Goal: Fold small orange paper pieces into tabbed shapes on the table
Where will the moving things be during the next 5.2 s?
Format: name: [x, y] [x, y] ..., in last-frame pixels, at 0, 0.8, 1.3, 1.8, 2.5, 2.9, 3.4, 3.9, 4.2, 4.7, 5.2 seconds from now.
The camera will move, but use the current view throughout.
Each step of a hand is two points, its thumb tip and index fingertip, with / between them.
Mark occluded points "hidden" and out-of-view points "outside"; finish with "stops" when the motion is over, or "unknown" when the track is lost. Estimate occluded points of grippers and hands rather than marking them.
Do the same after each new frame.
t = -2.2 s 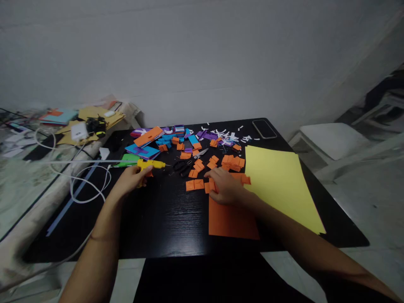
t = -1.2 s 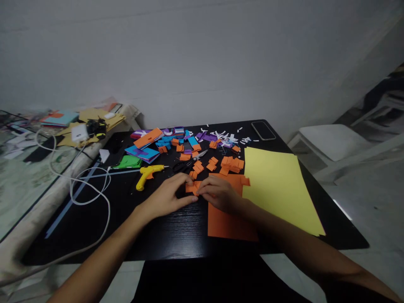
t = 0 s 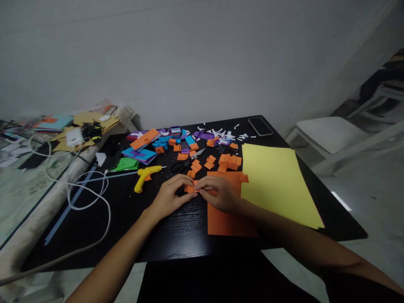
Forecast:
left hand: [196, 194]/[194, 187] [198, 198]/[199, 191] [198, 198]/[201, 192] [187, 189]/[185, 185] [190, 191]/[190, 187] stops
right hand: [199, 192]/[195, 192] [195, 193]/[197, 187] [196, 193]/[199, 184] [199, 189]/[194, 190] [198, 194]/[194, 194] [198, 194]/[195, 194] [198, 194]/[195, 194] [198, 194]/[195, 194] [198, 194]/[195, 194] [199, 193]/[195, 193] [197, 189]/[195, 185]

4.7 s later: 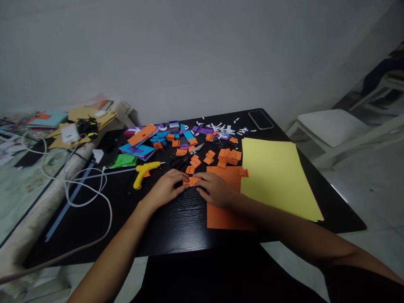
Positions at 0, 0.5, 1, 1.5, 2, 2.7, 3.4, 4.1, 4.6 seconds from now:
folded orange paper strip assembly: [191, 182] [192, 181] [193, 181] [194, 183] [193, 186] [196, 187] [196, 185] [205, 169] [199, 175]
left hand: [188, 185]/[191, 183] [188, 185]/[190, 183] [190, 184]/[189, 169] [192, 185]/[190, 184] [193, 184]/[190, 185] [195, 185]/[190, 192] [193, 183]/[190, 187] [137, 155]/[144, 160] [151, 170]/[141, 182]
right hand: [198, 188]/[195, 189] [197, 184]/[194, 181] [199, 182]/[193, 178] [193, 190]/[191, 178] [193, 184]/[194, 184] [197, 180]/[197, 185] [194, 182]/[197, 183] [205, 163]/[211, 165] [202, 173]/[205, 166]

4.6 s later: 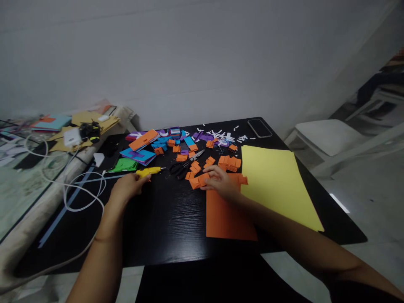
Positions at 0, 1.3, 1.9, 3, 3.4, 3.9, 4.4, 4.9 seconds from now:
yellow hot glue gun: [144, 174] [164, 177] [170, 182] [166, 184] [162, 184] [171, 187] [169, 186] [164, 187]
folded orange paper strip assembly: [199, 181] [194, 193] stops
left hand: [152, 176]/[141, 187] [170, 183]/[166, 186] [176, 188]/[176, 188] [171, 191]/[171, 191] [168, 191]/[166, 194] [176, 194]/[178, 193] [173, 194]/[175, 193] [167, 195]/[167, 195]
right hand: [202, 180]/[205, 173] [203, 194]/[195, 196] [203, 197]/[196, 200] stops

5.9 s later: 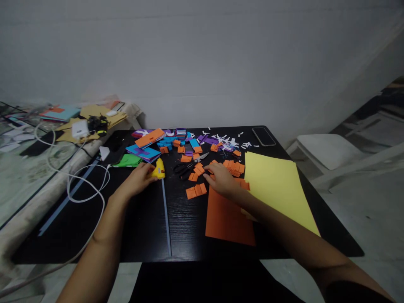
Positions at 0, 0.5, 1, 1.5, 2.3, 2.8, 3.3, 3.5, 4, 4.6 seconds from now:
small folded orange paper piece: [199, 171] [199, 169] [196, 174] [196, 180] [188, 189] [190, 191] [190, 192] [190, 192] [192, 192] hidden
left hand: [159, 178]/[156, 172] [160, 167]/[159, 165] [195, 185]/[192, 175] [196, 189]/[197, 176] [190, 194]/[187, 187] [191, 195]/[189, 188] [192, 197]/[190, 190] [192, 197]/[190, 190] [192, 190]/[193, 187] [192, 194]/[193, 191]
right hand: [205, 174]/[203, 173] [204, 168]/[199, 165] [196, 176]/[197, 163] [193, 183]/[197, 174] [199, 191]/[195, 192] stops

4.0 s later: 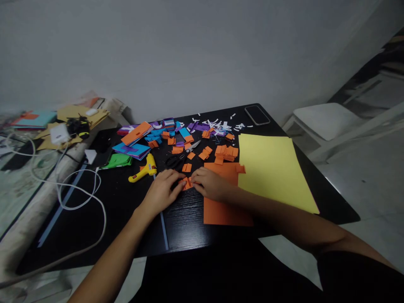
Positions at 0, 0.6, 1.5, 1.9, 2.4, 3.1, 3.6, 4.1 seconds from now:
right hand: [193, 183]/[190, 186] [193, 184]/[190, 186] [192, 184]/[190, 186] [192, 184]/[191, 187] [193, 184]/[191, 187] [193, 184]/[190, 187] [194, 183]/[191, 185] [192, 183]/[187, 175]

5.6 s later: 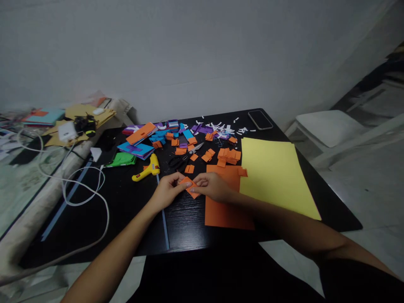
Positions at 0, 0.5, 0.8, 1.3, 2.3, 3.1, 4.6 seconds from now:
right hand: [188, 192]/[191, 187] [188, 191]/[191, 186] [189, 185]/[190, 179] [192, 179]/[192, 177] [191, 182]/[195, 178] [189, 183]/[197, 186] [189, 192]/[193, 187]

